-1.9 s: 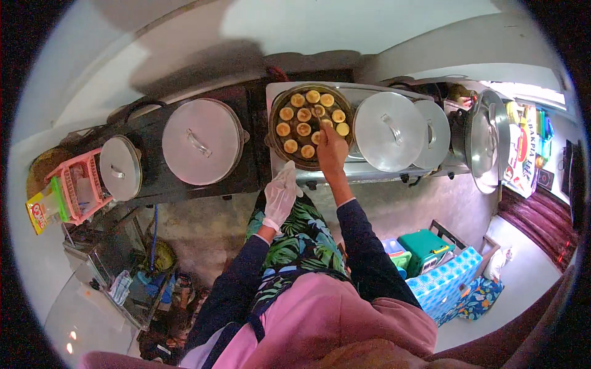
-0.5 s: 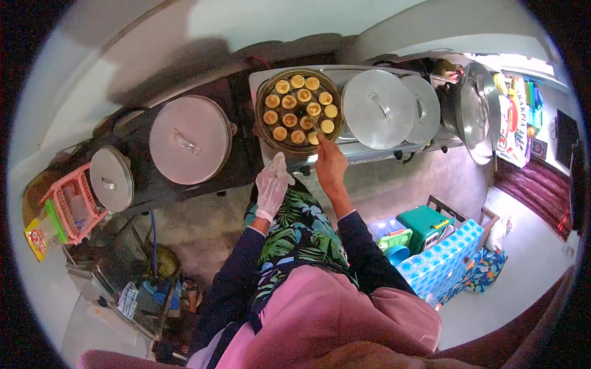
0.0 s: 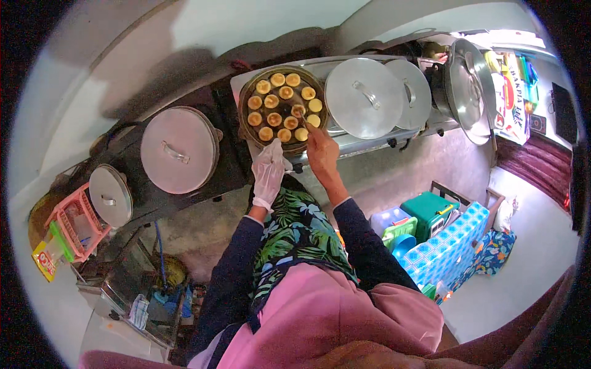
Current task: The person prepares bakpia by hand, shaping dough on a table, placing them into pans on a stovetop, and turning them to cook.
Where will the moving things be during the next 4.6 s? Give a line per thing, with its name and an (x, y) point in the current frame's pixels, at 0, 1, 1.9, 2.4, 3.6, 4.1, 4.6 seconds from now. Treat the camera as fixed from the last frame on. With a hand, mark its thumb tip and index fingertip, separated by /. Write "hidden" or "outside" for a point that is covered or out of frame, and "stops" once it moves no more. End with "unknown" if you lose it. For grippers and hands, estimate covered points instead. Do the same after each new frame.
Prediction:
metal fork with wooden handle: (303, 119) (329, 131) (296, 95) (301, 97) (304, 104) (313, 108) (331, 130)
left hand: (279, 147)/(282, 143) (307, 114)/(304, 107) (286, 155)/(284, 137) (287, 149)/(286, 138) (278, 157)/(278, 149) (283, 154)/(285, 150) (312, 128)/(312, 135)
right hand: (311, 136)/(311, 127) (331, 143)/(331, 136) (302, 113)/(301, 103) (305, 114)/(304, 105) (311, 118)/(310, 110) (321, 121)/(320, 115) (334, 144)/(336, 135)

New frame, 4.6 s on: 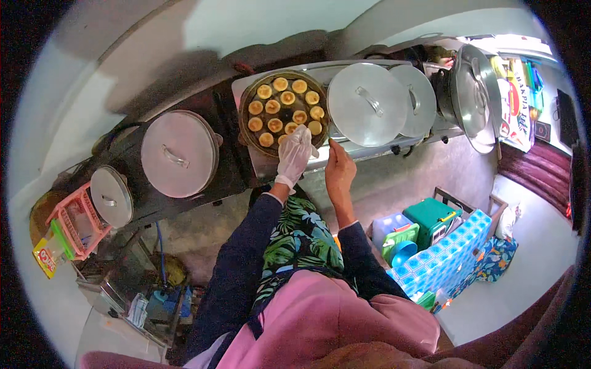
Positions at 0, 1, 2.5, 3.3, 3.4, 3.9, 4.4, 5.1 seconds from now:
metal fork with wooden handle: (329, 135) (324, 137) (314, 144) (322, 149) (315, 144) (310, 143) (308, 145) (285, 143)
left hand: (309, 133)/(309, 140) (300, 137)/(298, 128) (300, 161)/(298, 155) (288, 171)/(291, 157) (288, 174)/(289, 160) (273, 169)/(276, 167) (258, 172)/(266, 175) (252, 174)/(259, 175)
right hand: (332, 150)/(334, 140) (328, 152)/(328, 144) (323, 156)/(321, 150) (329, 162)/(325, 155) (327, 159)/(323, 151) (321, 158)/(317, 150) (319, 159)/(312, 148) (298, 158)/(294, 148)

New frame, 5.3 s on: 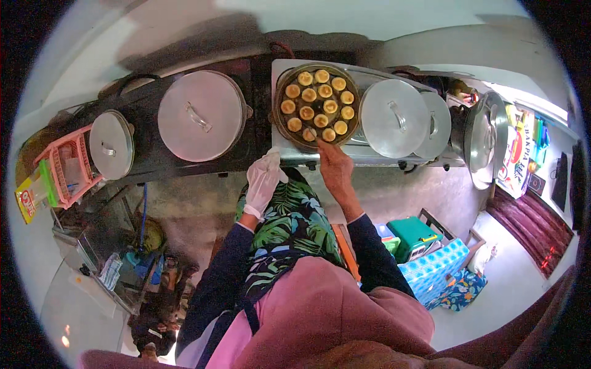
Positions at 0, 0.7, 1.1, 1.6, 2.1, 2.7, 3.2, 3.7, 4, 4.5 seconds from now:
metal fork with wooden handle: (315, 137) (323, 118) hidden hidden hidden hidden hidden (350, 66) (311, 82) (308, 77)
large aluminium lid: (395, 118) (395, 118) hidden hidden hidden hidden hidden (368, 135) (329, 157) (318, 149)
left hand: (275, 156)/(280, 166) (252, 195)/(264, 201) (282, 218)/(274, 218) (283, 243)/(286, 243) (297, 268)/(306, 258) (302, 250)/(301, 251) (307, 257)/(310, 252) (305, 258)/(308, 248) (301, 258)/(306, 247) (300, 257)/(303, 248)
right hand: (321, 149)/(320, 140) (329, 125)/(326, 117) (305, 89)/(301, 83) (249, 117)/(245, 111) (247, 142)/(245, 135) (252, 137)/(252, 128) (295, 109)/(298, 101) (365, 80)/(374, 76) (325, 92)/(333, 86) (318, 88)/(326, 82)

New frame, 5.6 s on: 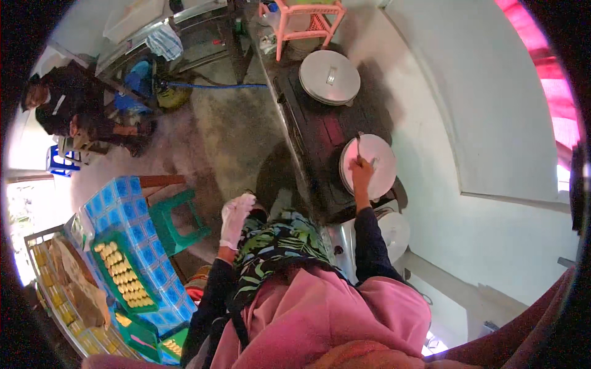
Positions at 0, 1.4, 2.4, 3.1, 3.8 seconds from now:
metal fork with wooden handle: (358, 149) (404, 225) (341, 76) (345, 82) (229, 162)
aluminium lid with handle: (330, 77) (390, 224) (337, 79) stops
left hand: (250, 202)/(256, 199) (250, 118)/(254, 120) (212, 121)/(216, 121) (229, 126)/(238, 129) (226, 155)/(238, 157)
right hand: (357, 162)/(357, 165) (394, 227)/(390, 237) (340, 82)/(346, 89) (340, 84)/(346, 87) (260, 149)/(266, 149)

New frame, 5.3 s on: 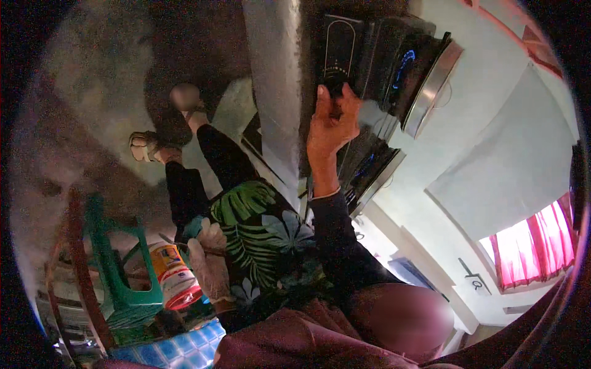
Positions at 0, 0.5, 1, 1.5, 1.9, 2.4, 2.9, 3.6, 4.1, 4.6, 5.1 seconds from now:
metal fork with wooden handle: (205, 248) (203, 247) (204, 250) (219, 253) (227, 254) stops
left hand: (189, 244)/(210, 226) (192, 240)/(209, 225) (192, 240)/(207, 233) (206, 247)/(216, 238) (218, 248)/(229, 239) stops
right hand: (322, 90)/(342, 87) (315, 87)/(338, 81) (282, 184)/(283, 171) (300, 195)/(303, 195) (308, 194)/(311, 197) stops

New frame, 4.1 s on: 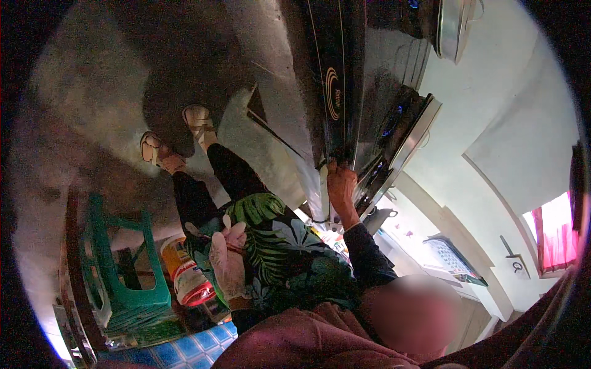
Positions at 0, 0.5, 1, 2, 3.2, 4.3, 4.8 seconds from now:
metal fork with wooden handle: (228, 246) (229, 245) (228, 247) (227, 248) (253, 250) (260, 243) (258, 243)
left hand: (214, 239)/(227, 226) (212, 239)/(228, 228) (214, 239)/(227, 229) (212, 243)/(225, 233) (237, 250)/(246, 235) (249, 239)/(257, 229) (247, 241)/(255, 232)
right hand: (332, 160)/(334, 167) (331, 159)/(335, 165) (331, 160)/(335, 170) (332, 159)/(334, 166) (338, 197)/(335, 201) stops

